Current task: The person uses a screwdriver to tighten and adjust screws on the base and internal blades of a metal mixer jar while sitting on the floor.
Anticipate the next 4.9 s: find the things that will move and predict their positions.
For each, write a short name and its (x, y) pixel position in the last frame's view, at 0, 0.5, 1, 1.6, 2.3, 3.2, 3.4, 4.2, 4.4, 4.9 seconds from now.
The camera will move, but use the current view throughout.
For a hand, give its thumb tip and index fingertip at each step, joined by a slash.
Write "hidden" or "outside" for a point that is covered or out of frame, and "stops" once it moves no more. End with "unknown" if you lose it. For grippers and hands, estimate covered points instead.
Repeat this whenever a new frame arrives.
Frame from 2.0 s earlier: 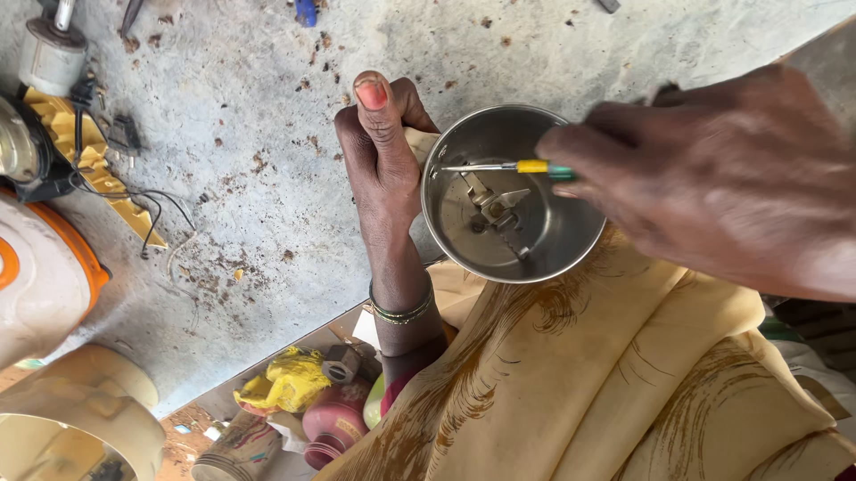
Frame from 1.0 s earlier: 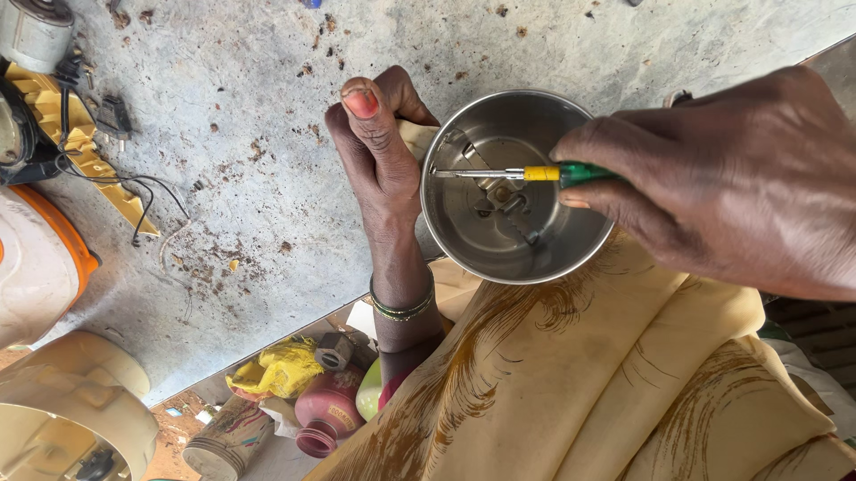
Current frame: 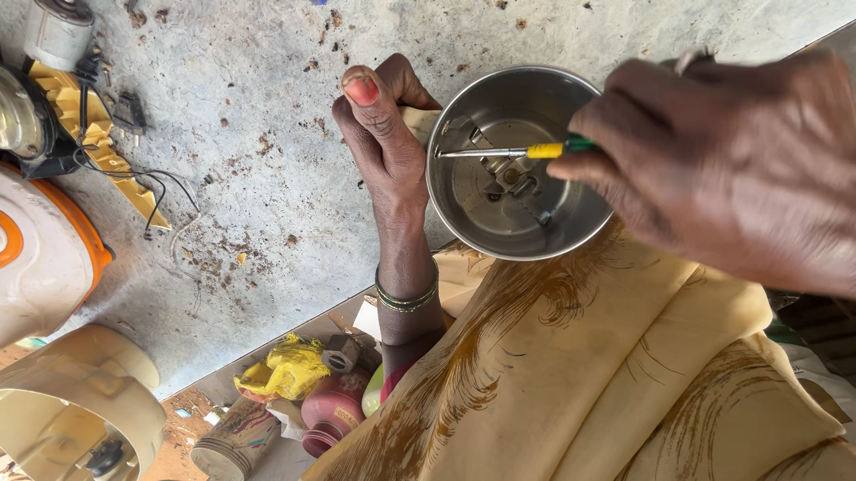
steel mixer jar with purple base: (522, 164) (509, 158) (515, 158) (497, 139) (475, 169) (487, 178) (487, 179) (494, 181) (495, 183) (522, 220)
green and yellow screwdriver: (551, 150) (535, 157) (545, 147) (525, 143) (504, 154) (531, 148) (529, 150) (530, 156) (528, 156) (546, 159)
left hand: (359, 97)/(421, 118) (355, 85)/(418, 111) (345, 117)/(410, 118) (326, 137)/(395, 109) (343, 61)/(394, 112) (383, 30)/(428, 111) (382, 30)/(429, 111) (384, 39)/(423, 117) (383, 34)/(421, 121) (437, 57)/(458, 131)
right hand: (578, 184)/(603, 130) (552, 191)/(581, 132) (578, 184)/(588, 134) (556, 170)/(560, 121) (536, 182)/(543, 135) (571, 183)/(562, 145) (564, 184)/(553, 144) (563, 178)/(561, 154) (567, 174)/(578, 138) (564, 145)/(575, 121)

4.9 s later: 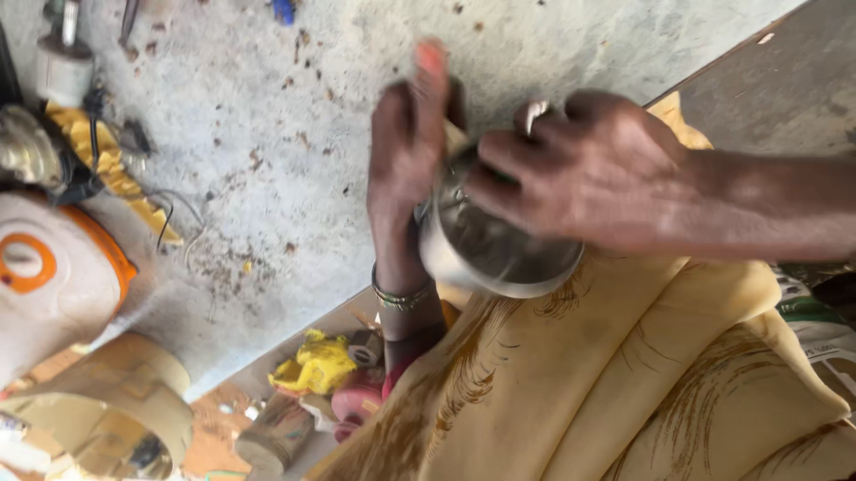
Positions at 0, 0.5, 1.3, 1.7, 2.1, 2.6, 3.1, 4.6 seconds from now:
steel mixer jar with purple base: (499, 222) (470, 193) (473, 192) (473, 190) (480, 182) (484, 183) (497, 188) (481, 159)
green and yellow screwdriver: (516, 161) (534, 163) (513, 163) (512, 161) (513, 158) (507, 168) (533, 162) (498, 192)
left hand: (395, 72)/(431, 138) (330, 66)/(396, 132) (330, 67)/(396, 134) (328, 69)/(396, 134) (326, 76)/(394, 126) (336, 82)/(401, 122) (332, 91)/(393, 144) (304, 200)/(372, 158)
right hand: (529, 148)/(539, 122) (583, 189)/(553, 144) (541, 176)/(526, 154) (540, 176)/(528, 151) (542, 170)/(530, 144) (558, 193)/(528, 154) (561, 190)/(544, 154) (529, 228)/(522, 167)

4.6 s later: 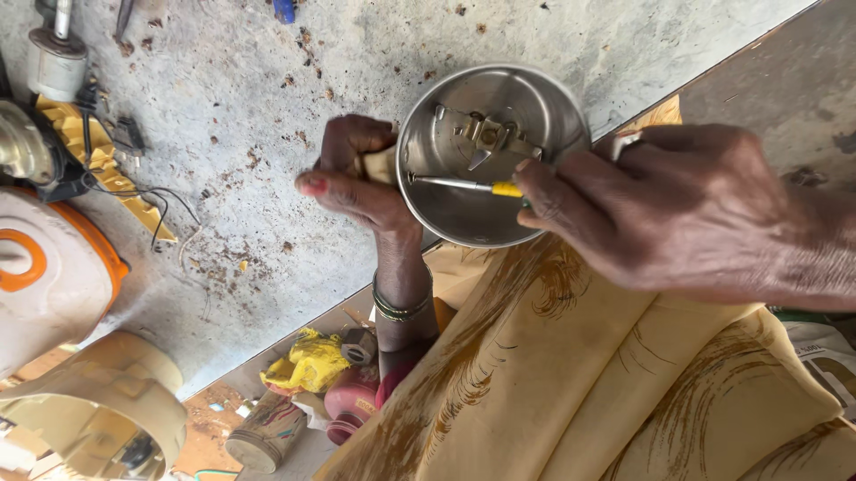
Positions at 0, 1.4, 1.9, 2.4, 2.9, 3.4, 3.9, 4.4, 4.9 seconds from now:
steel mixer jar with purple base: (492, 155) (437, 102) (437, 102) (444, 102) (448, 103) (454, 105) (449, 105) (451, 107) (457, 109)
green and yellow screwdriver: (511, 190) (510, 178) (507, 179) (508, 175) (496, 177) (528, 169) (514, 181) stops
left hand: (309, 189)/(380, 148) (383, 199)/(361, 106) (378, 193)/(360, 105) (385, 186)/(365, 105) (385, 182)/(373, 101) (388, 173)/(372, 106) (387, 166)/(371, 106) (390, 167)/(375, 111) (391, 171)/(380, 113)
right hand: (540, 227)/(537, 165) (522, 193)/(503, 165) (521, 193)/(504, 172) (523, 192)/(507, 165) (543, 186)/(505, 168) (537, 186)/(517, 162) (526, 189)/(506, 173) (532, 197)/(516, 173) (533, 207)/(509, 175)

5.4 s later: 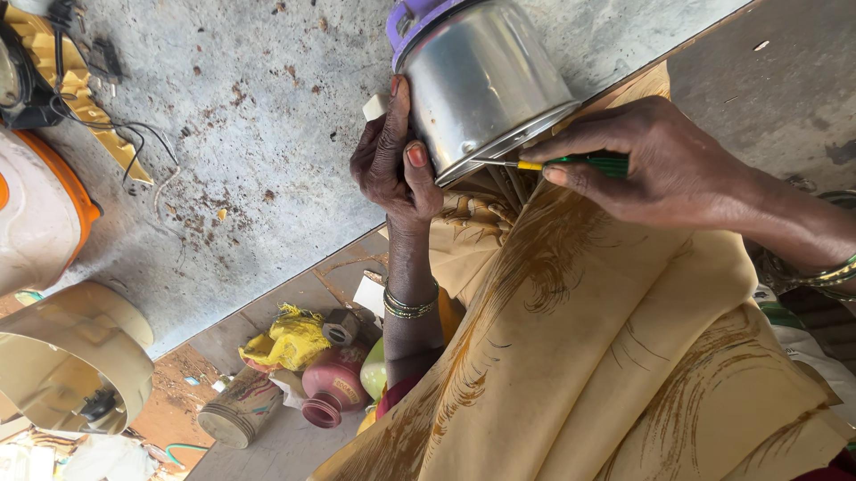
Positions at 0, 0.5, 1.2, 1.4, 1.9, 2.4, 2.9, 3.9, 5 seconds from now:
right hand: (552, 183)/(529, 158) (554, 182)/(530, 158) (563, 180)/(548, 146) (558, 180)/(539, 159) (557, 189)/(534, 159) (552, 187)/(529, 162) (558, 184)/(525, 162) (553, 183)/(542, 148) (564, 181)/(544, 154)

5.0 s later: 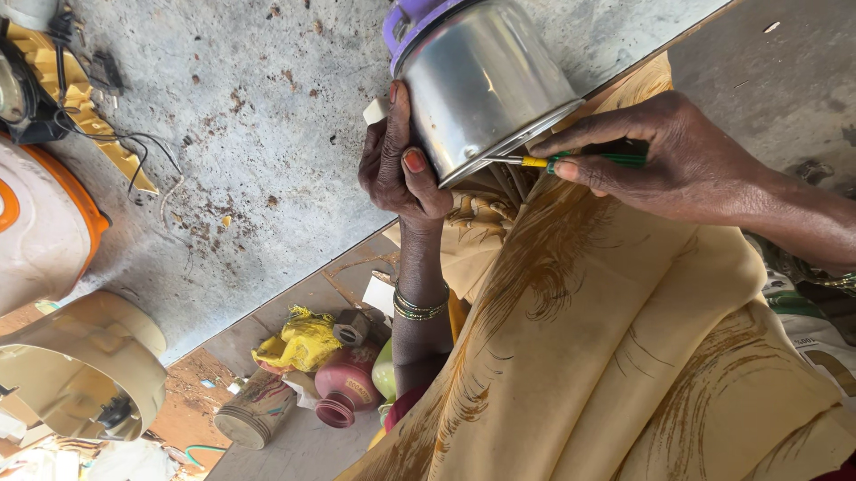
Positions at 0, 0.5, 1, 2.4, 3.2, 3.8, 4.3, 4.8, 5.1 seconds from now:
steel mixer jar with purple base: (479, 80) (482, 80) (494, 85) (485, 77) (479, 76) (453, 66) (447, 58) (444, 5) outside
green and yellow screwdriver: (550, 163) (551, 160) (536, 170) (552, 165) (634, 154) (680, 117) (674, 132) (661, 124) (660, 136)
left hand: (406, 151)/(394, 87) (412, 147)/(400, 84) (415, 151)/(412, 85) (414, 141)/(401, 81) (407, 148)/(395, 81) (378, 152)/(361, 76) (379, 144)/(399, 122) (419, 80)/(407, 74) (402, 68)/(393, 67)
right hand: (563, 180)/(542, 152) (569, 180)/(545, 152) (590, 186)/(554, 164) (562, 170)/(541, 159) (646, 185)/(628, 153) (694, 145)/(677, 106) (685, 162)/(671, 124) (673, 153)/(656, 120) (668, 166)/(650, 134)

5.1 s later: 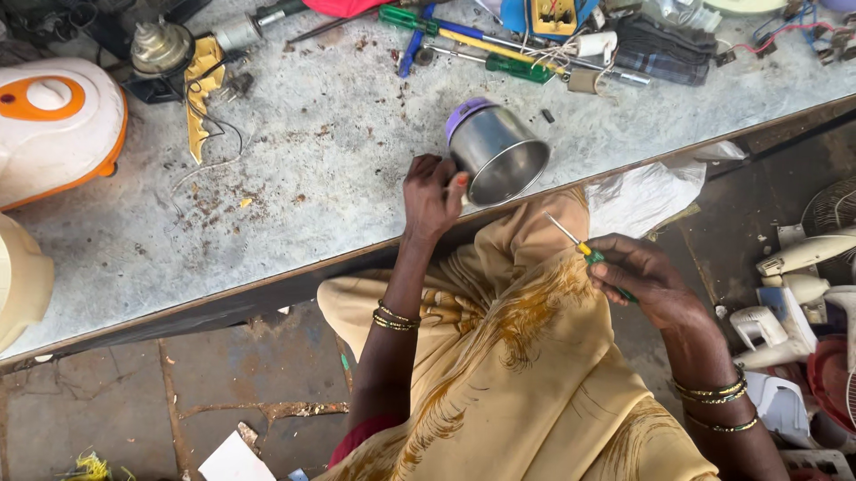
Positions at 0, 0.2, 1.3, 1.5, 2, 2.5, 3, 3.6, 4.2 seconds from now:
steel mixer jar with purple base: (495, 151) (483, 160) (490, 204) (492, 201) (494, 197) (471, 193) (473, 193) (483, 191) (485, 192)
green and yellow screwdriver: (590, 254) (589, 256) (533, 247) (534, 241) (536, 250) (537, 251) (536, 241) stops
left hand: (466, 172)/(451, 177) (447, 172)/(435, 177) (425, 188)/(429, 203) (433, 178)/(437, 202) (445, 211)/(450, 227) (442, 206)/(444, 211) (441, 208)/(446, 214) (451, 206)/(453, 216) (453, 206)/(455, 216)
right hand: (595, 269)/(584, 256) (595, 266)/(585, 252) (545, 262)/(526, 241) (546, 255)/(530, 235) (546, 264)/(536, 245) (547, 266)/(539, 245) (546, 255)/(532, 231) (551, 251)/(537, 233) (550, 246)/(535, 230)

